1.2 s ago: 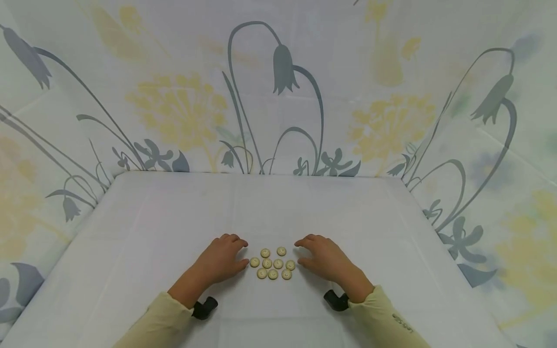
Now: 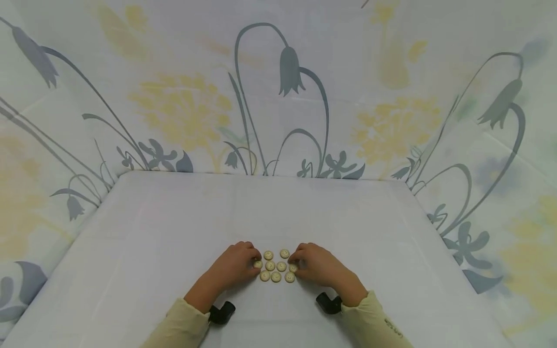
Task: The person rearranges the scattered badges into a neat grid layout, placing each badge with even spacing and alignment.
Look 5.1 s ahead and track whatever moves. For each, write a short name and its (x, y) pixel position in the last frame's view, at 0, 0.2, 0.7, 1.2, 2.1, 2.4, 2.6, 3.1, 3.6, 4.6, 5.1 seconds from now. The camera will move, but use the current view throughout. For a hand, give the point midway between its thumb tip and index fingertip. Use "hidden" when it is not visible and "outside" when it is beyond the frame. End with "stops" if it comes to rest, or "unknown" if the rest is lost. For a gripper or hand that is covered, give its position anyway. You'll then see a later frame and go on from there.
round cream badge: (293, 268) (293, 269) (293, 267) (296, 258) (298, 236) (299, 229) (299, 224) (297, 218) stops
right hand: (295, 267) (295, 268) (295, 267) (298, 258) (300, 236) (301, 229) (300, 225) (298, 217) stops

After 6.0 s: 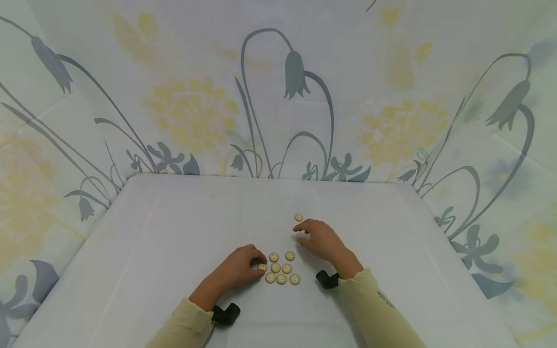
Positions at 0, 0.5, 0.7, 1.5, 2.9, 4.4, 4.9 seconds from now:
round cream badge: (290, 256) (290, 256) (290, 256) (289, 256) (289, 250) (291, 231) (290, 224)
right hand: (298, 235) (296, 245) (294, 249) (290, 255) (290, 251) (293, 231) (291, 223)

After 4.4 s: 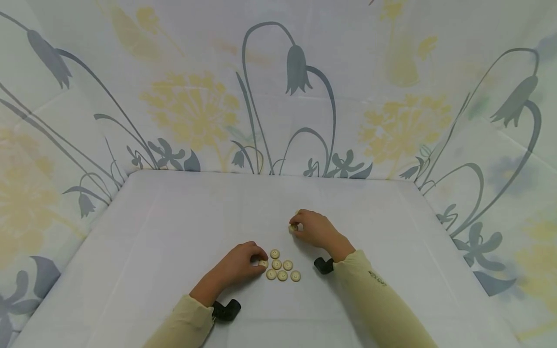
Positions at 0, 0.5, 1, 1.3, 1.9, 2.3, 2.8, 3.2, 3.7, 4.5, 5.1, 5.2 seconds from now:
round cream badge: (292, 228) (291, 222) (289, 218) (288, 215) stops
right hand: (294, 228) (293, 220) (290, 216) (289, 214) (289, 213) (289, 213) (291, 217) (288, 221) (286, 231) (277, 247) (276, 252) (275, 253)

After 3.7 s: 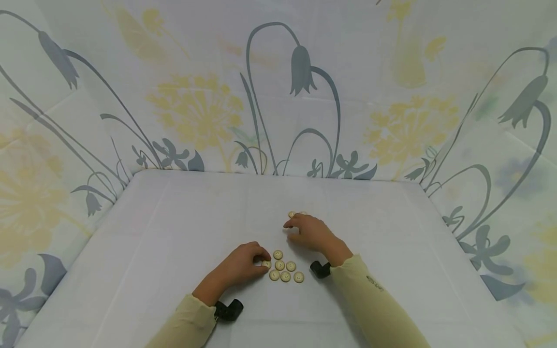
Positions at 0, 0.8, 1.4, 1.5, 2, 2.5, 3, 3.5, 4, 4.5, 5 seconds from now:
round cream badge: (278, 254) (278, 254) (278, 254) (278, 254) (278, 254) (278, 248) (280, 240) (282, 228) (281, 220) (281, 214) (281, 214)
right hand: (289, 232) (281, 248) (279, 253) (279, 254) (279, 254) (280, 249) (283, 240) (285, 227) (283, 218) (282, 213) (282, 213)

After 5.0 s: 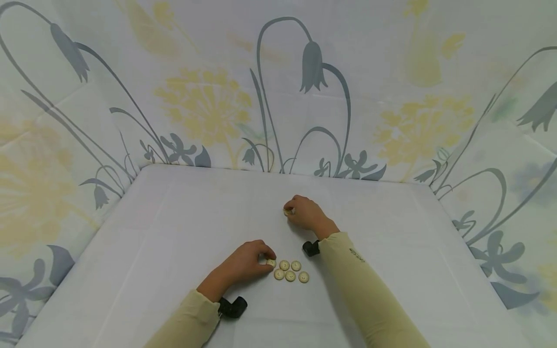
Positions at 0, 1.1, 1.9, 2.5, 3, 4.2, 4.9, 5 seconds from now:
round cream badge: (285, 265) (285, 265) (285, 265) (285, 265) (285, 265) (284, 265) (285, 252) (286, 250)
right hand: (288, 211) (289, 215) (290, 232) (290, 246) (288, 260) (287, 266) (288, 253) (288, 251)

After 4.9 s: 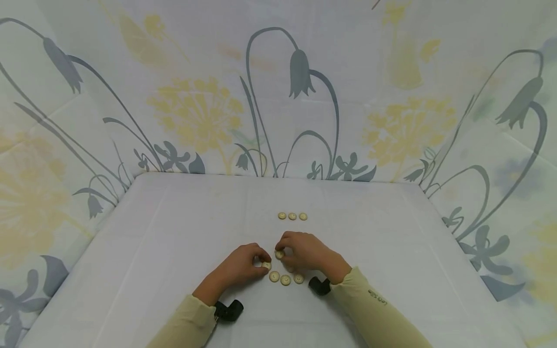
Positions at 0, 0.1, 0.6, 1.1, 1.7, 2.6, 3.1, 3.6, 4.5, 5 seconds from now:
round cream badge: (279, 254) (280, 252) (281, 243) (282, 236) (283, 231) (281, 226) stops
right hand: (282, 255) (282, 253) (283, 244) (285, 237) (284, 231) (282, 227) (285, 229) (288, 239) (290, 260) (291, 267)

